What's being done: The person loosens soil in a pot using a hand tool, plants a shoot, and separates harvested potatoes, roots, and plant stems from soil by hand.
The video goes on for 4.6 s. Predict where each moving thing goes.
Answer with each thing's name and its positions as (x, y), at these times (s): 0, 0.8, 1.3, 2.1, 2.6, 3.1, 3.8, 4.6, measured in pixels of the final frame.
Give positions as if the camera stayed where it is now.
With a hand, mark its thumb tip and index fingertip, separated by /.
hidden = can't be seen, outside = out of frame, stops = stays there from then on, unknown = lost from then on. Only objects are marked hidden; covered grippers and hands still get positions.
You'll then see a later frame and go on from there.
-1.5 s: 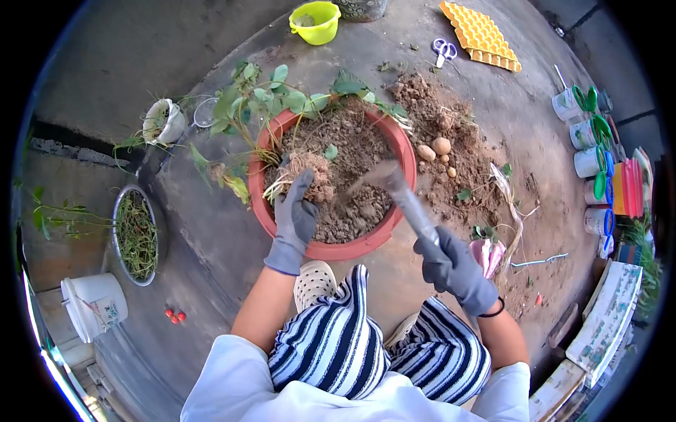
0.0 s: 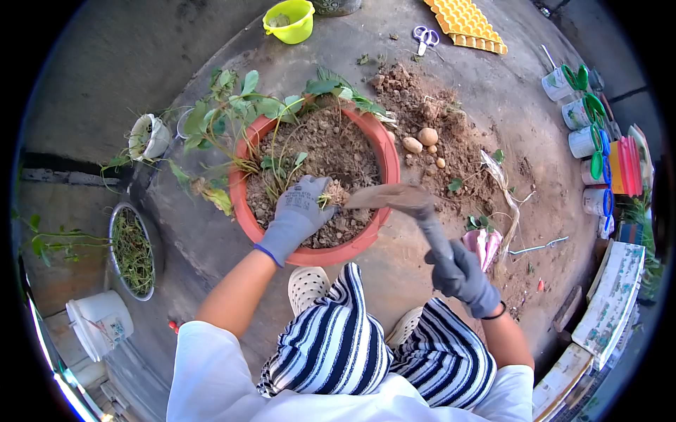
small hand hoe with metal handle: (435, 236) (425, 229) (437, 219) (373, 175) (401, 199) (410, 221) (401, 246) (442, 269)
left hand: (334, 211)/(325, 177) (328, 205)/(331, 182) (325, 204)/(331, 187) (300, 210)/(285, 172) (317, 215)/(302, 182) (326, 205)/(313, 202) (321, 230)/(325, 213) (477, 188)/(472, 176)
right hand: (436, 263)/(430, 262) (428, 258)/(430, 259) (438, 245)/(438, 254) (375, 182)/(371, 198) (404, 230)/(400, 224) (417, 245)/(421, 250) (420, 274)/(422, 268) (454, 256)/(455, 259)

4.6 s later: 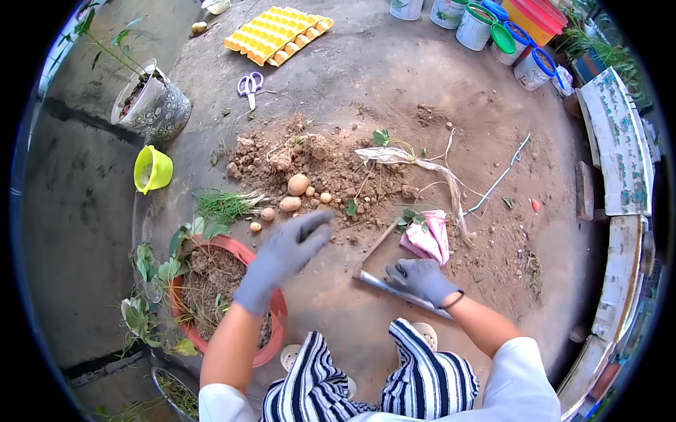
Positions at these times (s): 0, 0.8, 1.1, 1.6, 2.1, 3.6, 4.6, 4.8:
small hand hoe with metal handle: (393, 290) (393, 290) (393, 290) (391, 290) (395, 289) (400, 291) (429, 305) (429, 305)
soil-covered clump of roots and tubers: (314, 147) (344, 184) (347, 228) (376, 244) (367, 236) (384, 238) (403, 252) (406, 258)
left hand: (326, 231)/(325, 215) (340, 180)/(334, 170) (323, 217)/(351, 203) (377, 253)/(365, 224) (377, 237)/(371, 226) (391, 242)/(388, 223) (398, 278)/(388, 232) (386, 268)/(379, 230)
right hand: (391, 276)/(399, 273) (382, 254)/(393, 278) (391, 261)/(392, 277) (391, 296)/(391, 279) (391, 290)/(389, 278) (392, 292)/(388, 278) (422, 253)/(411, 233) (434, 248)/(411, 234)

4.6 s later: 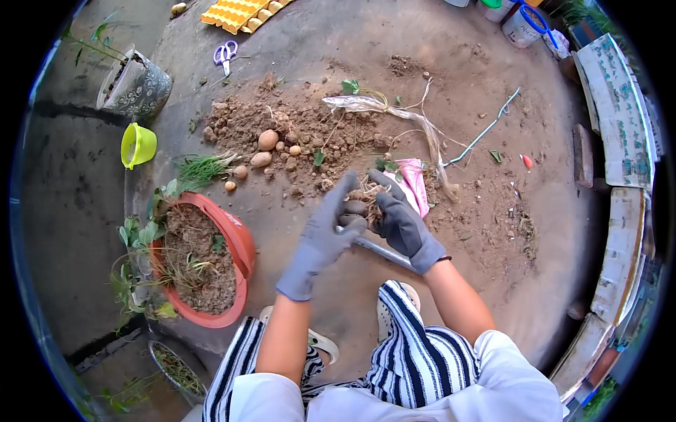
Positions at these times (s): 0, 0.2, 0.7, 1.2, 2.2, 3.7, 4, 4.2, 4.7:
small hand hoe with metal handle: (378, 250) (378, 250) (378, 250) (364, 251) (240, 276) (182, 327) (175, 333) (174, 329) (176, 319)
soil-covered clump of roots and tubers: (367, 198) (367, 204) (365, 213) (341, 202) (187, 298) (183, 302) (188, 305) (183, 318) (179, 322)
left hand: (358, 226)/(345, 175) (341, 212)/(331, 170) (367, 233)/(361, 190) (343, 221)/(332, 192) (180, 304)/(174, 280) (177, 311)/(176, 287) (179, 311)/(177, 286) (174, 324)/(169, 297) (171, 326)/(165, 304)
right hand: (385, 198)/(375, 178) (396, 190)/(372, 178) (401, 207)/(374, 187) (382, 251)/(382, 224) (320, 267)/(314, 250) (243, 315)/(240, 298) (233, 326)/(233, 306) (232, 329)/(234, 307) (233, 328)/(239, 306)

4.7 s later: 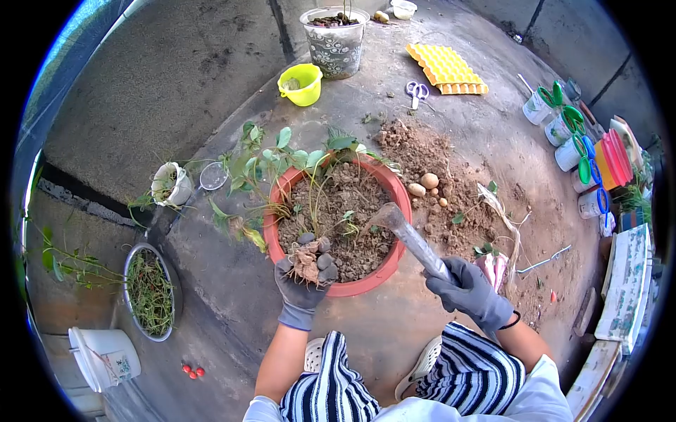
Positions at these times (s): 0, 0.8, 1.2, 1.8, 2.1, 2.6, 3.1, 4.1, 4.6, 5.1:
small hand hoe with metal handle: (425, 253) (422, 257) (423, 259) (428, 265) (424, 267) (488, 285) (622, 350) (630, 252) (621, 217) (626, 218)
soil-covered clump of roots and tubers: (307, 262) (320, 255) (321, 253) (327, 255) (323, 254) (336, 255) (622, 245) (626, 166) (608, 190) (606, 194)
left hand: (286, 258)/(308, 233) (299, 250)/(315, 227) (304, 252)/(316, 228) (324, 258)/(316, 224) (308, 252)/(319, 228) (318, 244)/(330, 226) (628, 204)/(613, 197) (627, 157)/(621, 159) (610, 183)/(605, 184) (608, 189)/(605, 189)
right hand: (432, 292)/(431, 278) (430, 287)/(428, 282) (431, 292)/(430, 287) (433, 296)/(431, 291) (430, 298)/(427, 290) (503, 320)/(497, 306) unknown

